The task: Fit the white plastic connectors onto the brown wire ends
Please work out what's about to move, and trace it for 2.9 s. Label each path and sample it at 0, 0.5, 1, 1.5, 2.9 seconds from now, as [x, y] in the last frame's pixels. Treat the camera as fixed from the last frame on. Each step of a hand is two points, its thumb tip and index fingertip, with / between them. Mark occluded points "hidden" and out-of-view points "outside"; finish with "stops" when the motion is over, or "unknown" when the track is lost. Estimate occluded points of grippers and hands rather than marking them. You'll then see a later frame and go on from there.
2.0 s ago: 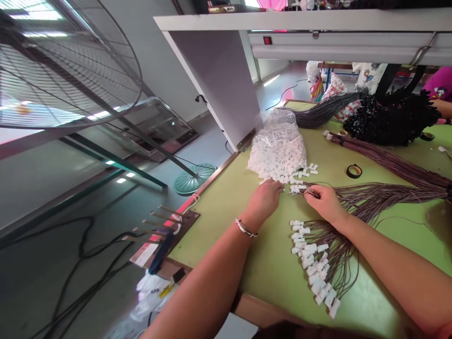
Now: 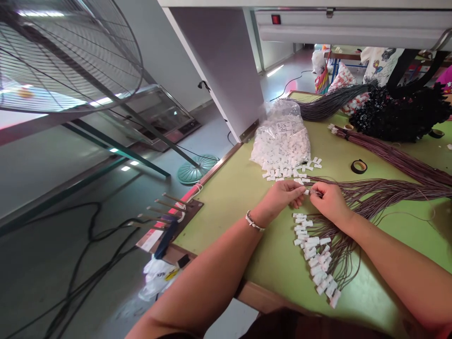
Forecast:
white plastic connector: [307, 192] [309, 193] [297, 213] stops
brown wire: [317, 193] [318, 193] [315, 210] [316, 211] hidden
white plastic connector: hidden hidden hidden [301, 186] [309, 193]
left hand: [308, 190]/[305, 193] [308, 195]/[308, 198] [298, 216]/[295, 217] [297, 184]/[305, 187] [308, 190]/[309, 187]

